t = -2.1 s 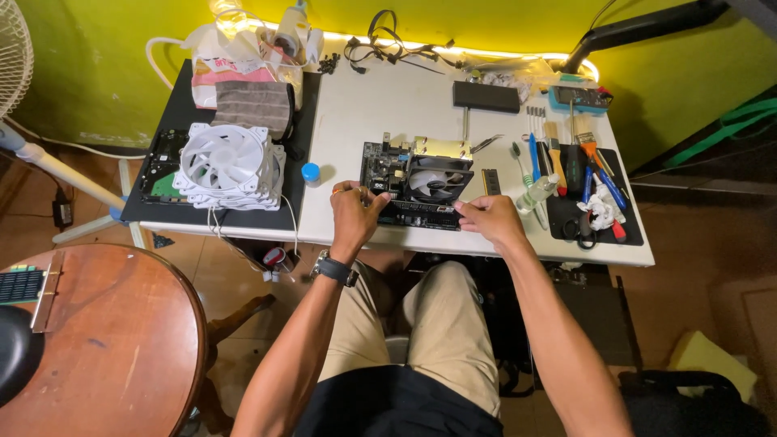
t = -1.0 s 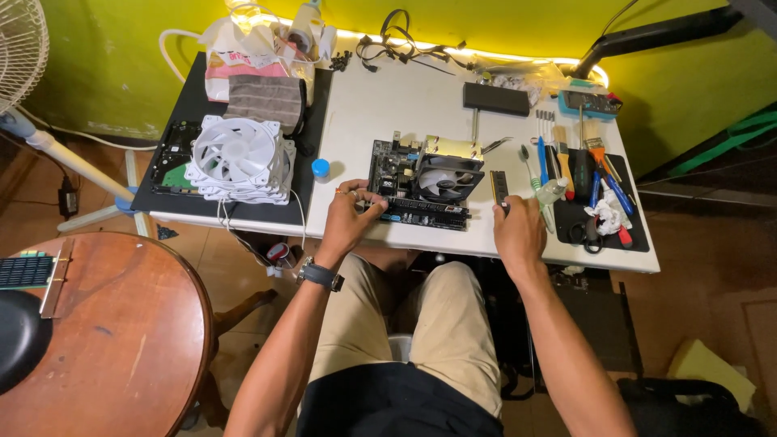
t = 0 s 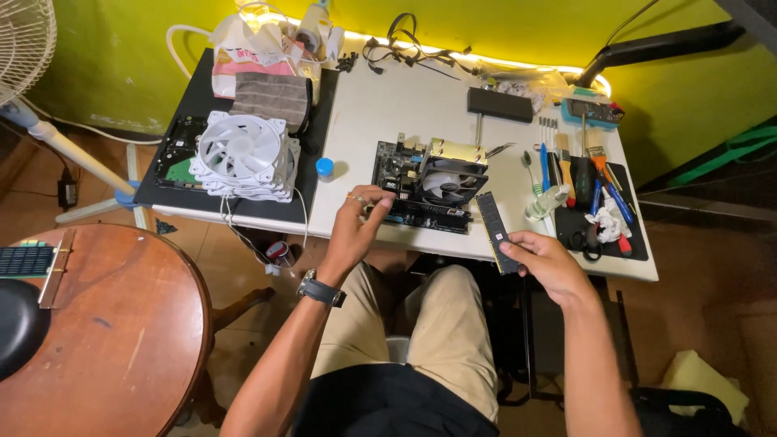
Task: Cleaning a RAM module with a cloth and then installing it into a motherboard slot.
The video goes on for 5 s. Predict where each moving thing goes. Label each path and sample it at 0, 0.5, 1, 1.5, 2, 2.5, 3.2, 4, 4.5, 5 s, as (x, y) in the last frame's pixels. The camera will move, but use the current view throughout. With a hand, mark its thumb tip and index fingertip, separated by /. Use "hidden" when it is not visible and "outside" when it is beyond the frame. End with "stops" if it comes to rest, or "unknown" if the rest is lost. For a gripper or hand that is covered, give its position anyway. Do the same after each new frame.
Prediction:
black RAM module: (497, 232) (458, 249) (439, 221) (436, 206) stops
left hand: (387, 200)/(394, 193) (416, 228)/(423, 220) (396, 214)/(396, 203) (395, 199)/(394, 196) (391, 202)/(391, 200) (392, 203)/(391, 202) (386, 206)/(390, 198) (397, 203)/(372, 189) stops
right hand: (506, 250)/(499, 241) (478, 258)/(469, 251) (483, 249)/(477, 237) (479, 214)/(479, 211) (473, 213)/(473, 210) (472, 216)/(472, 215) (473, 216)/(473, 216) stops

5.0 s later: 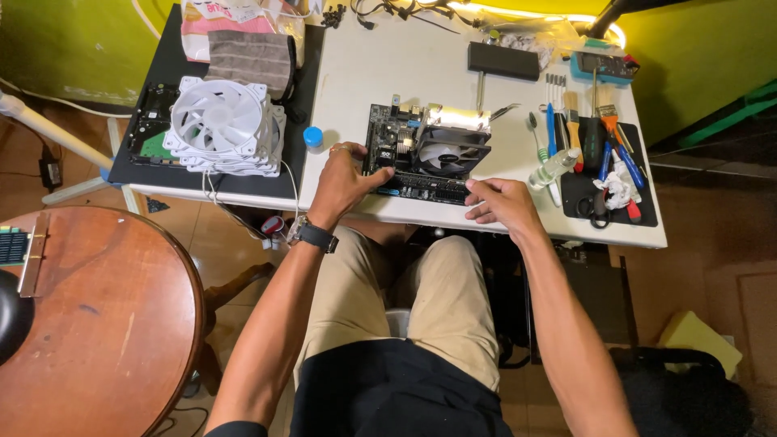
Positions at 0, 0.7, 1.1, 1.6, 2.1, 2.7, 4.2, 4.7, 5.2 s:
left hand: (391, 174)/(364, 157) (392, 175)/(364, 156) (388, 173)/(363, 157) (396, 170)/(365, 155) (399, 174)/(365, 155) (399, 174)/(365, 154) (400, 175)/(365, 152) (398, 167)/(375, 176) (384, 179)/(380, 181)

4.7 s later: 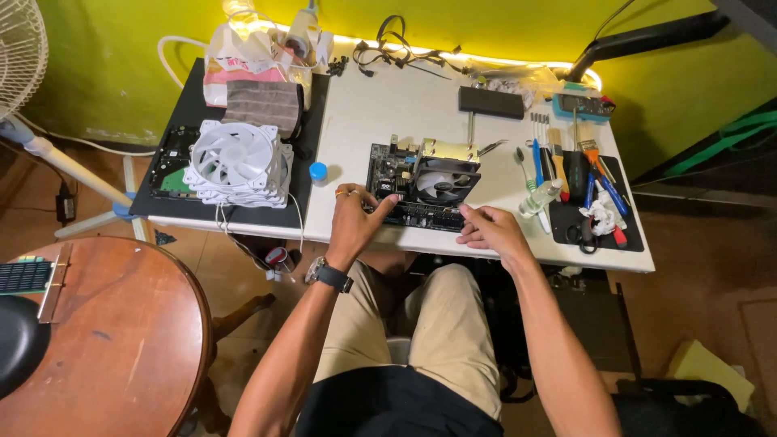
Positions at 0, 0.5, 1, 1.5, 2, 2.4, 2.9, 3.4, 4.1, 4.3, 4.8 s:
left hand: (396, 198)/(374, 207) (383, 209)/(380, 211) (389, 220)/(386, 209) (387, 211)/(385, 211) (397, 198)/(384, 207) (407, 200)/(388, 206) (429, 203)/(380, 173) (396, 197)/(377, 177) (399, 204)/(373, 175) (400, 201)/(371, 177) (407, 220)/(375, 190)
right hand: (459, 205)/(462, 221) (469, 216)/(467, 222) (459, 228)/(466, 218) (467, 219)/(468, 216) (463, 207)/(470, 215) (459, 206)/(468, 217) (451, 202)/(468, 199) (460, 206)/(469, 199) (460, 209)/(469, 201) (461, 210)/(470, 203) (490, 205)/(504, 174)

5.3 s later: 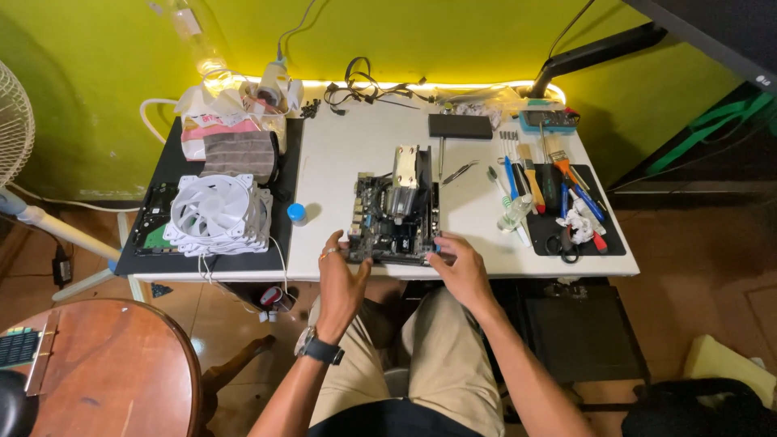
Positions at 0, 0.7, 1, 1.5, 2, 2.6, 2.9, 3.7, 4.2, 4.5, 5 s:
motherboard with tower CPU cooler: (396, 218) (373, 220) (373, 221) (378, 215) (372, 209) (373, 216) (372, 212) (372, 212) (375, 217) (380, 229) (371, 205)
left hand: (369, 264)/(342, 234) (346, 270)/(322, 234) (348, 270)/(323, 232) (348, 266)/(330, 228) (342, 259)/(326, 223) (341, 263)/(325, 230) (338, 257)/(323, 225) (340, 260)/(325, 228) (345, 263)/(330, 239) (347, 272)/(332, 252) (343, 247)/(321, 214)
right hand: (431, 256)/(437, 240) (405, 268)/(412, 245) (408, 266)/(414, 244) (413, 258)/(421, 236) (408, 252)/(416, 230) (410, 259)/(418, 238) (410, 257)/(418, 236) (415, 257)/(417, 237) (416, 264)/(419, 248) (420, 276)/(424, 260) (404, 248)/(406, 236)

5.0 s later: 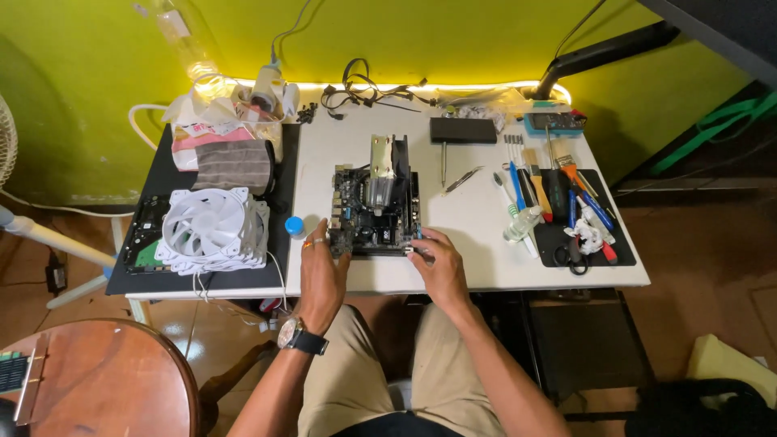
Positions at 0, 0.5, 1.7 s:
motherboard with tower CPU cooler: (375, 211) (367, 163) (351, 149)
left hand: (346, 256)/(323, 221) (355, 207)/(322, 173) (345, 190)/(307, 163)
right hand: (410, 255)/(412, 242) (398, 205)/(400, 194) (384, 186)/(384, 173)

